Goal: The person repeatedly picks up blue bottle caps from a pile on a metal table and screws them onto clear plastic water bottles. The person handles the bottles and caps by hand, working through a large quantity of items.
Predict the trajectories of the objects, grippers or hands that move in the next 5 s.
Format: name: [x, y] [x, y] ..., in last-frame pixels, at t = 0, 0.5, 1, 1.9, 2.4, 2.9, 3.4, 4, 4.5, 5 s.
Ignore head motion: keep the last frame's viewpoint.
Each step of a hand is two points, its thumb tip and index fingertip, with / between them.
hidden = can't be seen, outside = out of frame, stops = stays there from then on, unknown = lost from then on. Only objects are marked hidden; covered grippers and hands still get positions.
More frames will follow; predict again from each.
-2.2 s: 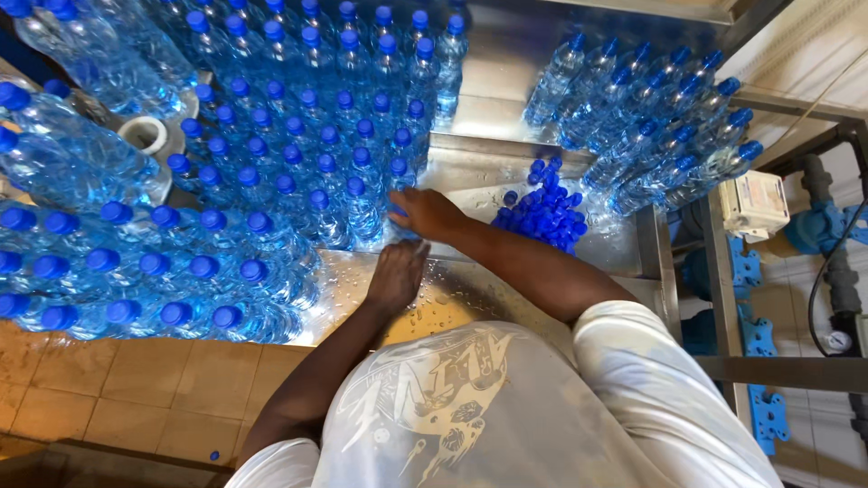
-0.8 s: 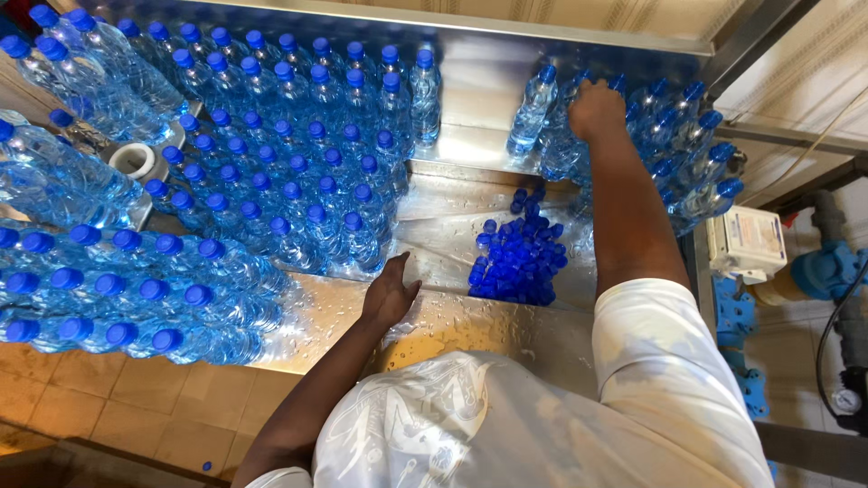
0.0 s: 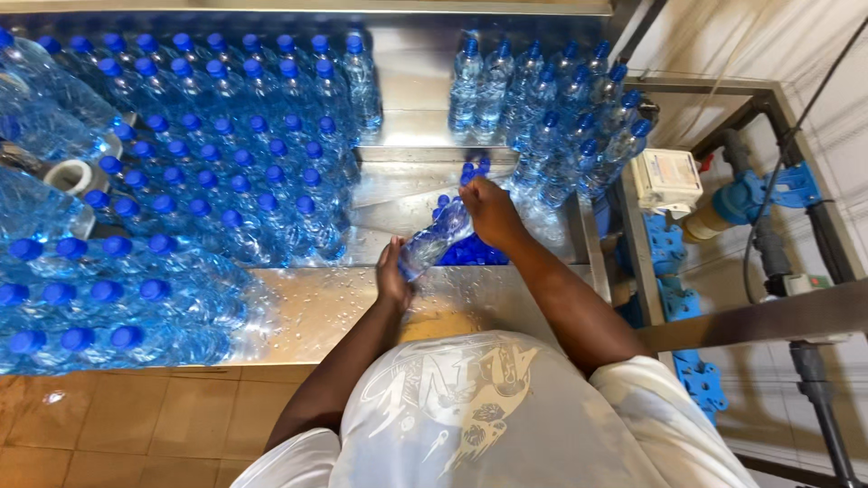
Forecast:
clear plastic water bottle: [437, 239] [446, 265] [395, 289] [293, 275] [240, 285] stops
clear plastic water bottle: hidden hidden hidden hidden hidden [502, 95] [491, 91] [419, 184] [409, 281] [396, 305]
blue bottle cap: [468, 198] [454, 233] [441, 268] [279, 237] [202, 261] stops
blue bottle cap: hidden hidden hidden hidden hidden hidden hidden [440, 161] [436, 240] [426, 271]
left hand: [394, 235]/[409, 238] [410, 257]/[418, 267] [348, 278]/[357, 280] [313, 314]/[295, 295] [324, 300]/[319, 290] [381, 282]/[385, 276] [377, 295]/[382, 287] [349, 282]/[355, 272] [356, 284]/[385, 299] [354, 314]/[368, 322]
right hand: [458, 189]/[466, 203] [477, 223]/[465, 228] [431, 256]/[431, 246] [283, 245]/[292, 239] [316, 231]/[316, 214] [473, 199]/[478, 191] [450, 45]/[458, 24] [428, 158]/[433, 158] [441, 220]/[428, 230] [425, 251]/[399, 251]

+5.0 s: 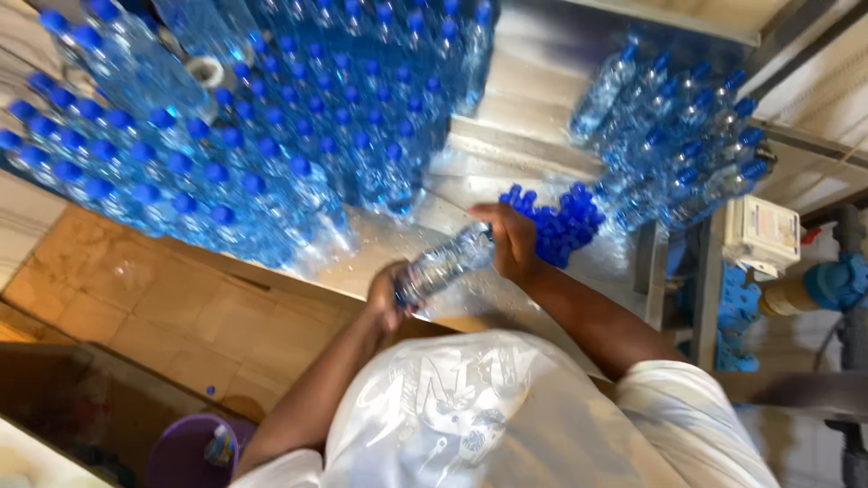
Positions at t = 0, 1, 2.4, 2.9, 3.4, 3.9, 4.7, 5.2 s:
clear plastic water bottle: [445, 263] [377, 250] [303, 231] stops
clear plastic water bottle: hidden hidden [627, 161] [621, 175] [428, 228] [381, 260] [350, 268] [324, 278]
blue bottle cap: [491, 230] [422, 239] [279, 204] stops
blue bottle cap: hidden hidden hidden hidden [480, 223] [416, 230] [382, 236] [361, 234]
left hand: [402, 261]/[413, 273] [325, 251]/[327, 256] [375, 261]/[349, 258] [394, 257]/[375, 248] [375, 214]/[386, 217] [338, 254]/[351, 267] [311, 266]/[325, 275] [330, 342]/[317, 329]
right hand: [492, 217]/[466, 211] [424, 222]/[432, 252] [586, 125]/[592, 135] [619, 147]/[635, 139] [473, 221]/[474, 220] [420, 238]/[434, 231] [397, 234]/[397, 231] [373, 226]/[390, 247]

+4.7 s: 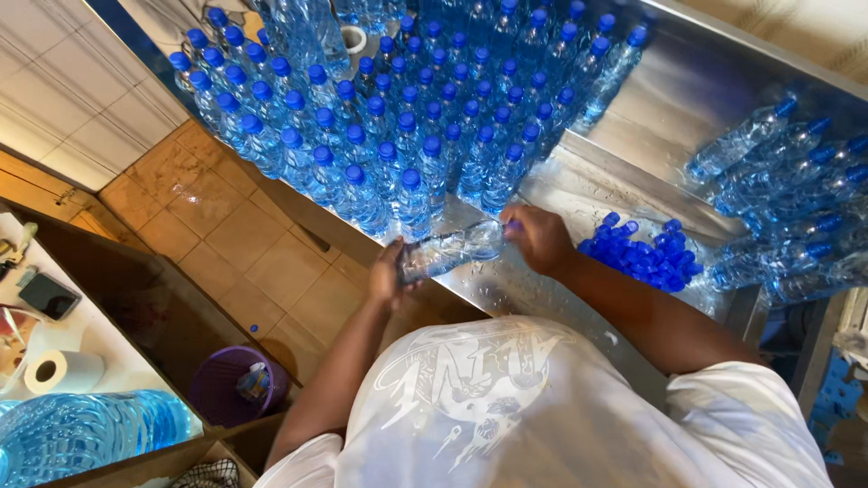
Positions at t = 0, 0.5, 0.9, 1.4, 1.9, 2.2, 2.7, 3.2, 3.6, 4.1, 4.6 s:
clear plastic water bottle: [453, 249] [445, 253] [397, 253] [386, 226] stops
clear plastic water bottle: hidden hidden hidden hidden hidden [758, 264] [759, 261] [753, 262] [734, 258] [546, 261] [544, 241]
blue bottle cap: [511, 228] [487, 220] [450, 222] [380, 198] stops
blue bottle cap: hidden hidden hidden hidden hidden hidden hidden hidden hidden [624, 263] [616, 244]
left hand: [407, 237]/[416, 250] [439, 314]/[427, 298] [376, 280]/[378, 269] [415, 236]/[361, 216] [433, 271]/[401, 261] [508, 261]/[491, 243] [504, 246]/[497, 229] [494, 262]/[488, 251] [481, 261]/[478, 250] [503, 215]/[536, 233] [520, 224]/[518, 211]
right hand: [502, 230]/[499, 227] [477, 216]/[488, 240] [442, 217]/[458, 237] [415, 256]/[423, 235] [579, 232]/[600, 215] [594, 210]/[603, 198] [785, 235]/[824, 237] [804, 221]/[848, 229] [752, 244]/[779, 248] [611, 254]/[609, 262] [617, 223]/[593, 222]

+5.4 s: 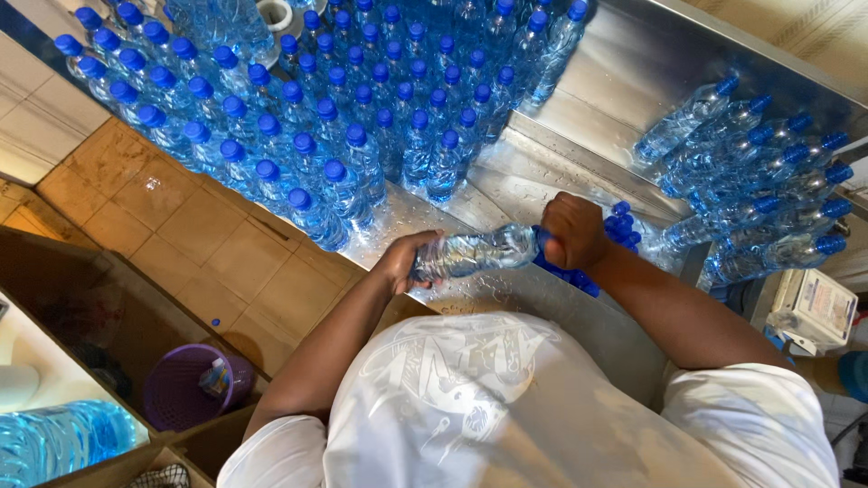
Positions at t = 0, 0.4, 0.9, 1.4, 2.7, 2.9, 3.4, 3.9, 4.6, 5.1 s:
clear plastic water bottle: [475, 252] [479, 229] [396, 192] [402, 184] stops
clear plastic water bottle: hidden hidden hidden [775, 263] [775, 263] [775, 263] [753, 267] [506, 264] [448, 249] [445, 248]
blue bottle cap: [540, 240] [523, 203] [394, 157] stops
blue bottle cap: hidden hidden hidden hidden [645, 252] [768, 240] hidden hidden hidden [507, 238]
left hand: [439, 233]/[441, 244] [456, 275]/[467, 260] [424, 257]/[423, 231] [453, 254]/[451, 235] [485, 262]/[487, 245] [482, 259]/[484, 242] [479, 256]/[481, 239] [450, 230]/[467, 250] [398, 233]/[406, 246] [397, 233]/[404, 246]
right hand: [543, 253]/[539, 234] [514, 186]/[512, 209] [374, 167]/[384, 156] [515, 237]/[523, 231] [648, 237]/[648, 239] [759, 219]/[759, 225] [802, 232]/[821, 237] [572, 243]/[569, 246] [495, 238]/[487, 229] [513, 239]/[514, 233]

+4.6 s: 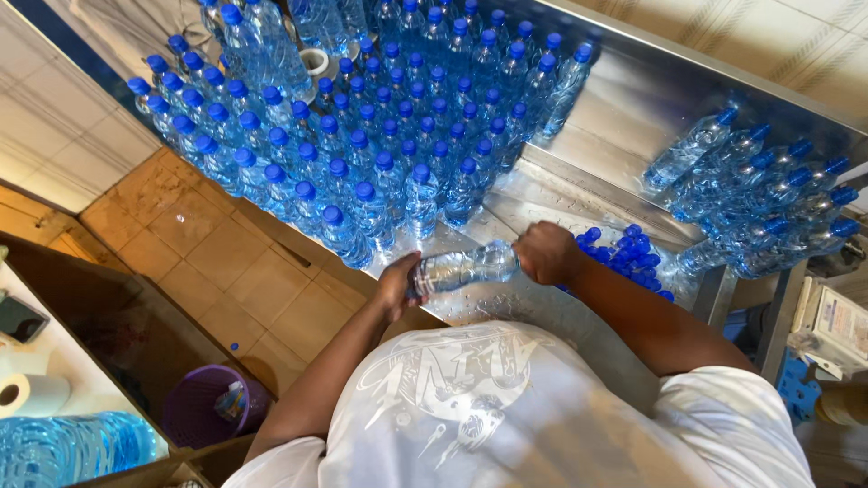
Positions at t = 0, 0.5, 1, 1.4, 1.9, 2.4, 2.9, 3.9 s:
clear plastic water bottle: [467, 267] [465, 264] [447, 248] [406, 246] [404, 234] stops
clear plastic water bottle: [688, 150] [688, 150] [688, 150] [688, 150] [688, 150] [688, 154] [535, 246] [494, 265]
blue bottle cap: hidden [524, 251] [498, 211] [403, 217] [399, 208] stops
left hand: [418, 252]/[426, 266] [418, 252]/[424, 265] [414, 305]/[430, 296] [422, 259]/[394, 252] [443, 267]/[429, 284] [461, 275]/[448, 289] [539, 286]/[514, 231] [519, 287]/[508, 269]
right hand: [512, 256]/[503, 247] [529, 256]/[530, 251] [489, 207]/[486, 216] [403, 233]/[406, 211] [551, 258]/[548, 253] [703, 114]/[711, 112] [552, 218]/[558, 220] [472, 219]/[474, 228]

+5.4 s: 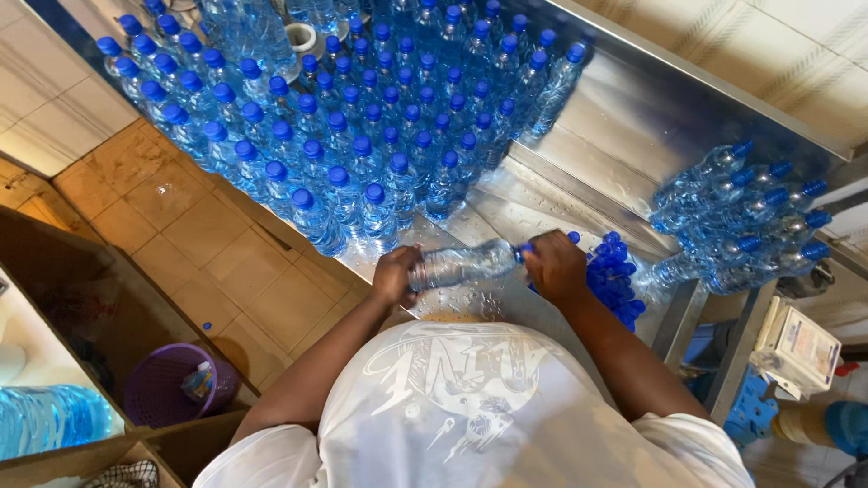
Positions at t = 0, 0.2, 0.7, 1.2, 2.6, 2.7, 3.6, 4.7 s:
clear plastic water bottle: [464, 264] [451, 260] [413, 275] [352, 240] stops
clear plastic water bottle: hidden hidden hidden hidden [692, 198] [691, 203] [498, 268] [522, 217]
blue bottle cap: [523, 252] [504, 255] [456, 275] [337, 210] [340, 218] stops
blue bottle cap: hidden hidden hidden hidden hidden hidden [539, 274] [579, 220]
left hand: [422, 247]/[428, 257] [411, 247]/[412, 251] [381, 279]/[376, 271] [384, 266]/[337, 245] [451, 272]/[448, 263] [452, 271]/[449, 264] [460, 239]/[461, 241] [498, 224]/[489, 207]
right hand: [517, 256]/[523, 248] [513, 226]/[500, 238] [459, 256]/[457, 277] [412, 198]/[438, 214] [737, 169]/[748, 156] [724, 156]/[748, 156] [548, 245]/[536, 247] [585, 198]/[575, 239]

